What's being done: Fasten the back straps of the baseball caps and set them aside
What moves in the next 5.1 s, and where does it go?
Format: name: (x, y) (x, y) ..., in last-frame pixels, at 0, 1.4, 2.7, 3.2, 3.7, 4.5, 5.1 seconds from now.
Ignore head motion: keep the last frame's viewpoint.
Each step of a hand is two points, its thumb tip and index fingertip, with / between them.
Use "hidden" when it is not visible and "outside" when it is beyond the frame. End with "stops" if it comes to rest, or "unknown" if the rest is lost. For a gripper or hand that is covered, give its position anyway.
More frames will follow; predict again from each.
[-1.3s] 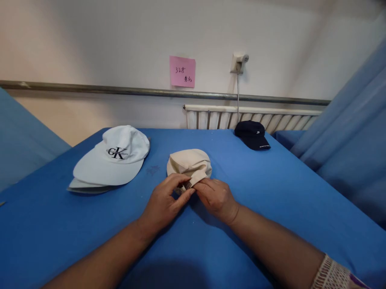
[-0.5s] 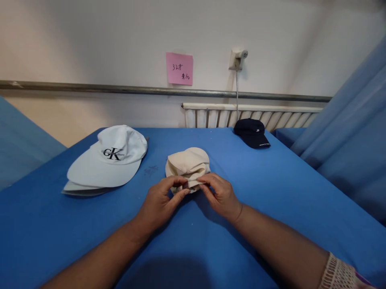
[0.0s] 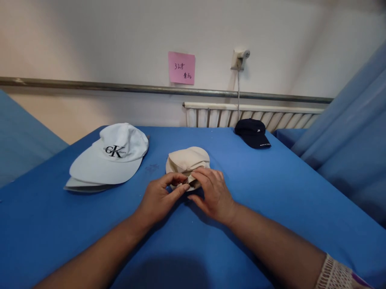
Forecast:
beige baseball cap: (188, 165) (188, 168) (190, 169) (189, 170) (186, 170) (197, 167) (195, 163)
left hand: (187, 185)/(187, 181) (190, 193)/(193, 186) (190, 198)/(196, 194) (189, 200)/(195, 197) (175, 195)/(185, 191) (187, 195)/(197, 191) (200, 195)/(202, 189)
right hand: (192, 193)/(192, 174) (199, 188)/(193, 185) (201, 190)/(194, 189) (202, 192)/(195, 190) (203, 189)/(200, 172) (215, 174)/(207, 172) (209, 174)/(207, 167)

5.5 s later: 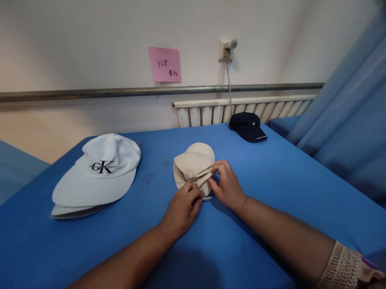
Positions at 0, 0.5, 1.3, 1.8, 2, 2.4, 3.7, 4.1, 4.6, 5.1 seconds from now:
beige baseball cap: (194, 168) (192, 166) (190, 172) (191, 173) (191, 172) (190, 173) stops
left hand: (200, 200)/(205, 200) (190, 190)/(188, 191) (197, 201)/(203, 187) (196, 202)/(199, 190) (196, 201)/(199, 191) (193, 199)/(196, 190) (196, 201)/(199, 200) (194, 201)/(198, 201) (190, 208)/(194, 201) (197, 208)/(202, 204)
right hand: (212, 179)/(212, 173) (207, 188)/(202, 180) (205, 182)/(207, 186) (204, 186)/(205, 189) (201, 197)/(202, 189) (201, 199)/(199, 193) (200, 199)/(199, 199) (200, 198)/(199, 198) (200, 197)/(202, 197) (204, 200)/(204, 202)

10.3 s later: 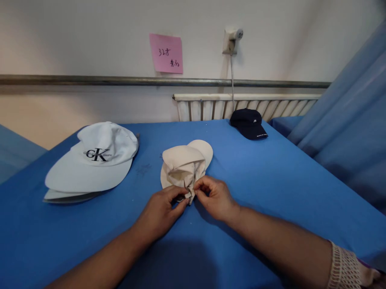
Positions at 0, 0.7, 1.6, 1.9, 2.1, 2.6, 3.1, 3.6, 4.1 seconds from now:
left hand: (188, 200)/(192, 195) (188, 198)/(192, 195) (190, 200)/(192, 195) (190, 200)/(192, 198) (191, 199)/(194, 198) (189, 197)/(192, 196) (193, 201)/(194, 187) (188, 193)/(192, 184) (190, 192)/(192, 188)
right hand: (198, 190)/(193, 191) (198, 191)/(194, 191) (198, 191)/(195, 191) (198, 192)/(194, 193) (199, 192)/(195, 193) (198, 191)/(196, 192) (194, 185)/(198, 182) (194, 192)/(193, 180) (196, 188)/(193, 181)

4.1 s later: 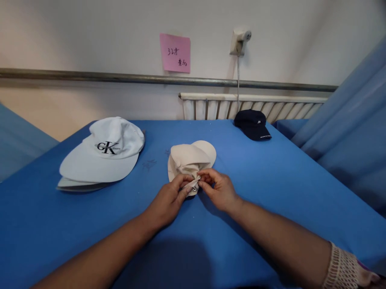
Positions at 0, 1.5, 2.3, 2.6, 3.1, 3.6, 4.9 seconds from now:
left hand: (194, 186)/(196, 183) (194, 190)/(196, 191) (193, 186)/(194, 191) (195, 187)/(196, 192) (193, 184)/(191, 193) (194, 186)/(193, 191) (194, 192)/(196, 191)
right hand: (200, 183)/(197, 176) (197, 187)/(202, 190) (198, 187)/(203, 192) (199, 185)/(203, 190) (203, 181)/(201, 184) (204, 181)/(201, 180) (200, 191)/(199, 188)

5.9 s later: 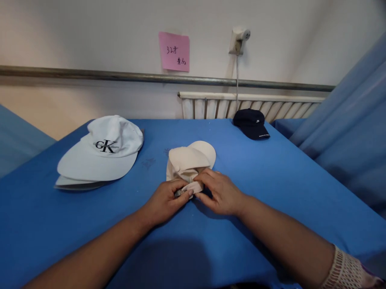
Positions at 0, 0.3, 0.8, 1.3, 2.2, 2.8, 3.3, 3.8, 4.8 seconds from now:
beige baseball cap: (190, 164) (189, 163) (190, 165) (190, 164) (194, 161) (196, 160) (197, 161) (197, 162) (199, 167)
left hand: (194, 191)/(191, 198) (186, 193)/(190, 192) (182, 192)/(186, 193) (183, 190)/(186, 191) (186, 187)/(186, 190) (183, 185)/(180, 192) (192, 197)/(186, 203) (191, 177)/(187, 183) (182, 175)/(180, 164)
right hand: (198, 193)/(194, 184) (201, 189)/(200, 188) (207, 184)/(207, 182) (195, 180)/(198, 193) (203, 172)/(206, 176) (206, 171)/(208, 174) (202, 182)/(199, 183) (199, 187)/(200, 191) (206, 183)/(208, 185)

